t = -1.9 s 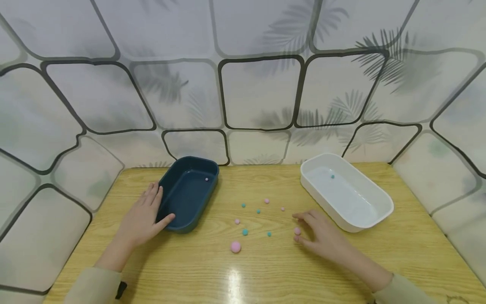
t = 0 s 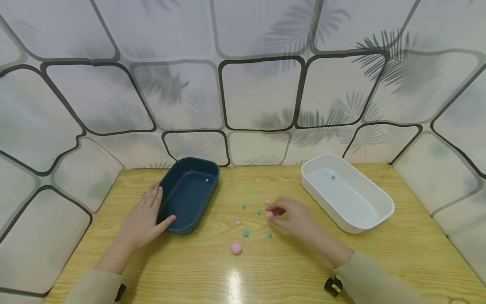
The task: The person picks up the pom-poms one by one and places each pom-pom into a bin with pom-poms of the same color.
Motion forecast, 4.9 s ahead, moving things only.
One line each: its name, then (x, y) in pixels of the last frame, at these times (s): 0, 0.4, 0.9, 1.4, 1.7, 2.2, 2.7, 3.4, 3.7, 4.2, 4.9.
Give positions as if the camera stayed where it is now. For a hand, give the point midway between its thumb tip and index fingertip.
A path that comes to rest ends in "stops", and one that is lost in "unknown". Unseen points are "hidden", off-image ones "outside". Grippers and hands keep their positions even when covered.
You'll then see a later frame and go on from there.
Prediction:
medium pink pom-pom: (270, 215) (252, 205) (236, 190) (222, 180) (214, 177) (206, 177) (202, 180) (191, 208) stops
right hand: (267, 215) (250, 205) (233, 190) (220, 180) (213, 177) (204, 176) (201, 179) (203, 179) (203, 179) (210, 176) (233, 175)

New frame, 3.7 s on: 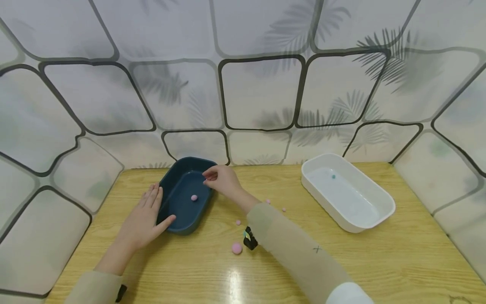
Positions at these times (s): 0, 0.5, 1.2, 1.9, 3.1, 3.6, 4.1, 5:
right hand: (204, 179) (210, 176) (233, 174) (260, 178) (281, 202) (282, 207) stops

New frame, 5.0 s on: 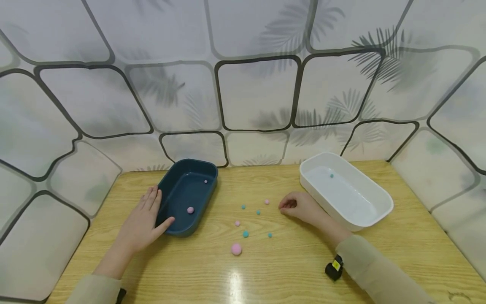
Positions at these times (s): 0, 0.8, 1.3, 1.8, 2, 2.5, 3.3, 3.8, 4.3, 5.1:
tiny pink pom-pom: (280, 209) (256, 188) (235, 179) (215, 178) (209, 178) (202, 180) (200, 193) stops
right hand: (280, 209) (256, 188) (235, 180) (215, 179) (210, 179) (203, 180) (204, 183) (207, 182) (223, 178) (252, 180)

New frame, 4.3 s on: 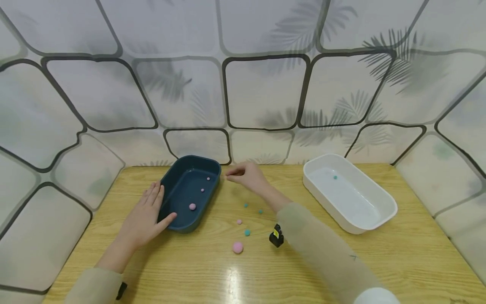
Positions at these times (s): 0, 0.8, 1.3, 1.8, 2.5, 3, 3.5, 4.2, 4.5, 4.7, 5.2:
small pink pom-pom: (269, 202) (269, 202) (269, 202) (269, 202) (269, 202) (269, 202) (268, 201) (253, 188) (244, 184) (237, 183) (219, 181)
right hand: (226, 176) (255, 179) (264, 188) (268, 196) (267, 202) (267, 202) (266, 200) (252, 188) (242, 184) (236, 183) (218, 182)

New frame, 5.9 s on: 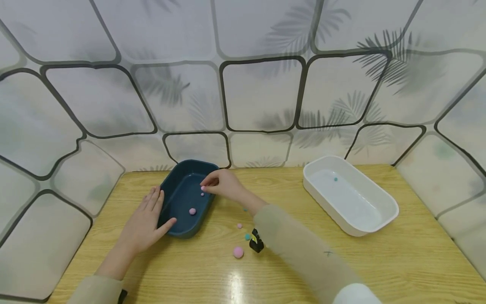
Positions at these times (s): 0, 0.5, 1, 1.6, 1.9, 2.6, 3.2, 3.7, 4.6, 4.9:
right hand: (202, 188) (201, 188) (202, 185) (207, 182) (212, 182) (227, 190) (236, 204) (237, 217) (236, 224) (236, 224)

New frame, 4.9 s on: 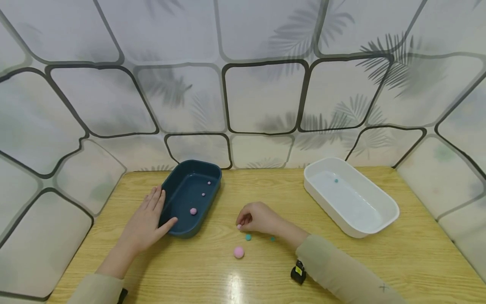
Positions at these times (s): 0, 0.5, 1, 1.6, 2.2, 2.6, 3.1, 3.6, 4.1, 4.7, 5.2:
small pink pom-pom: (239, 226) (238, 223) (232, 212) (219, 193) (207, 184) (202, 184) (200, 186) (202, 199) stops
right hand: (238, 228) (237, 224) (231, 212) (217, 194) (206, 184) (200, 184) (199, 187) (200, 187) (202, 185) (209, 191) (216, 200)

